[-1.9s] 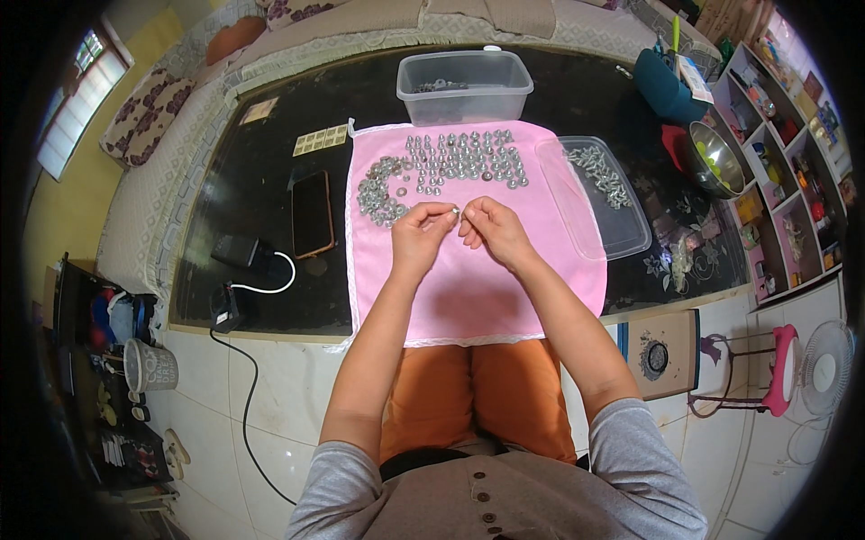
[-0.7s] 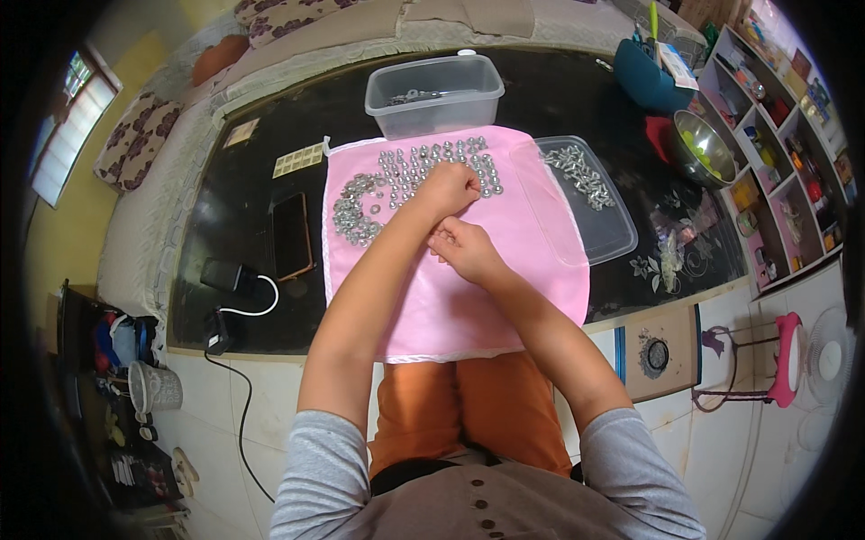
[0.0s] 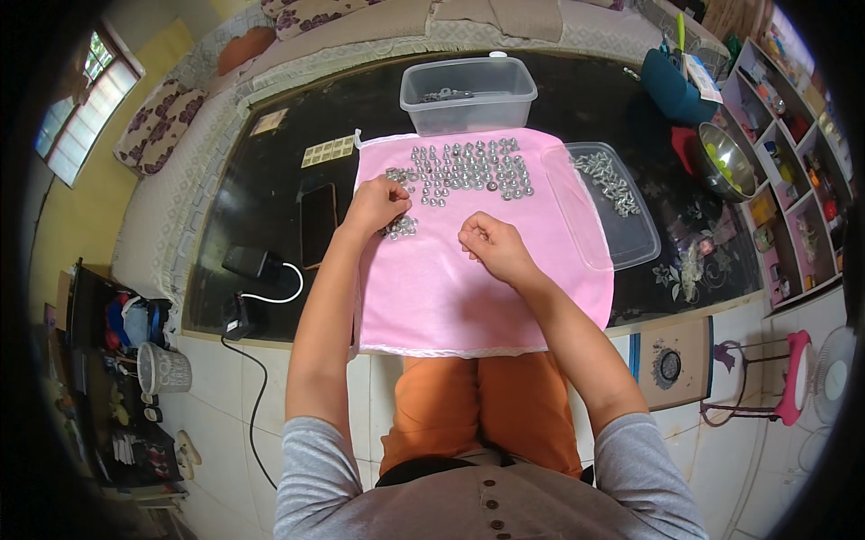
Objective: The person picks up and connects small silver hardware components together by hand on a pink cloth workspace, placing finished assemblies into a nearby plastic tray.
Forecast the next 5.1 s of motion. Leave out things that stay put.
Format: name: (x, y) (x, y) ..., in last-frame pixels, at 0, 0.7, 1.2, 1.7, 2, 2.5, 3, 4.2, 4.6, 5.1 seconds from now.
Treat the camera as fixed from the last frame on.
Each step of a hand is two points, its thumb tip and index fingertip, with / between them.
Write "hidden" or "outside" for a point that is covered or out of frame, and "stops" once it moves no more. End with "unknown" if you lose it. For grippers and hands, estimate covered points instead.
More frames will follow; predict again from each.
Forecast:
small silver screw: hidden hidden (591, 172) (541, 180) (466, 224) stops
left hand: (407, 204)/(403, 199) (469, 230)/(467, 226) (471, 238)/(467, 235) (465, 229)/(464, 224) (460, 224)/(460, 218) (465, 227)/(465, 220) (467, 225)/(468, 219) (404, 222)/(404, 217) (454, 220)/(454, 215) (462, 227)/(462, 218)
right hand: (462, 236)/(465, 239) (511, 219)/(511, 219) (601, 184)/(597, 177) (545, 187)/(541, 182) (475, 224)/(470, 222) stops

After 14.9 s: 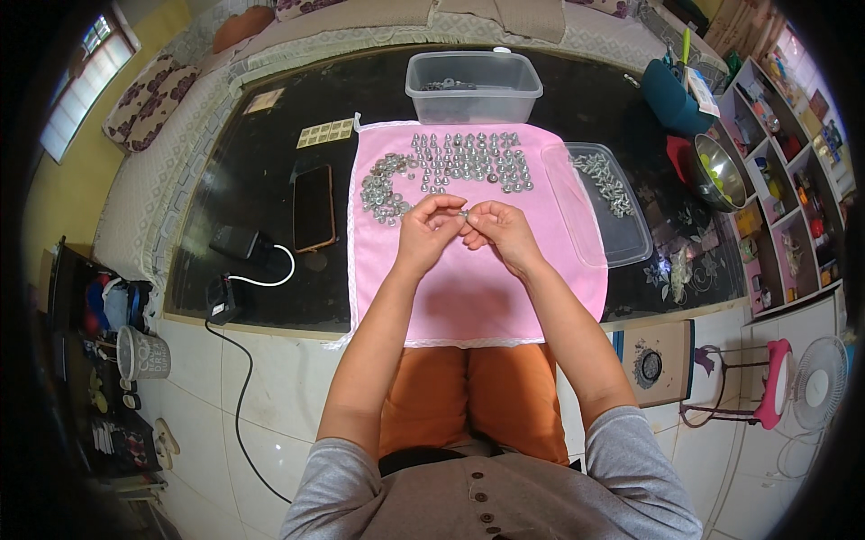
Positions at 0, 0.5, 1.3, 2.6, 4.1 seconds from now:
small silver screw: (465, 213) (466, 211) (489, 180) (496, 189) (496, 189)
round silver washer: (464, 213) (465, 211) (489, 180) (496, 189) (496, 189)
left hand: (460, 219)/(459, 204) (461, 219)/(460, 206) (482, 186)/(483, 177) (453, 205)/(452, 196) (455, 216)/(454, 212)

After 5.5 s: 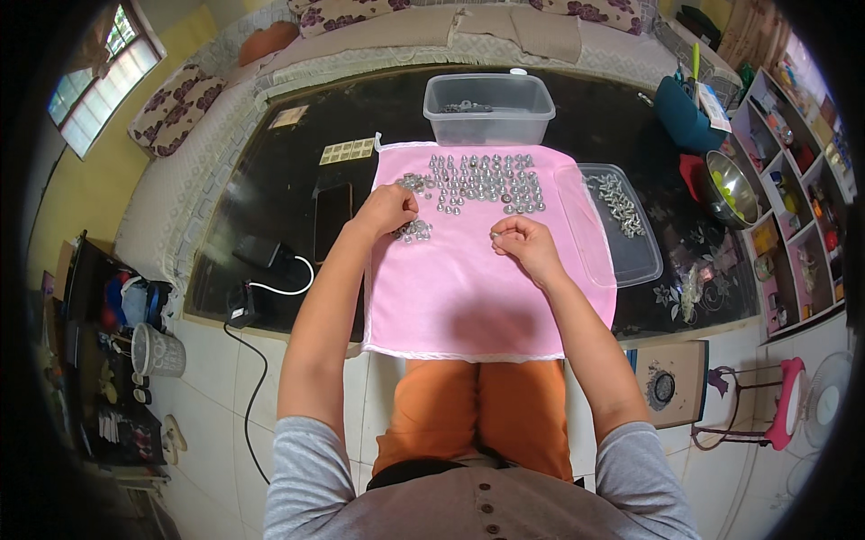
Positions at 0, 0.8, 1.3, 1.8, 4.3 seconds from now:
left hand: (411, 217)/(410, 213) (483, 239)/(483, 231) stops

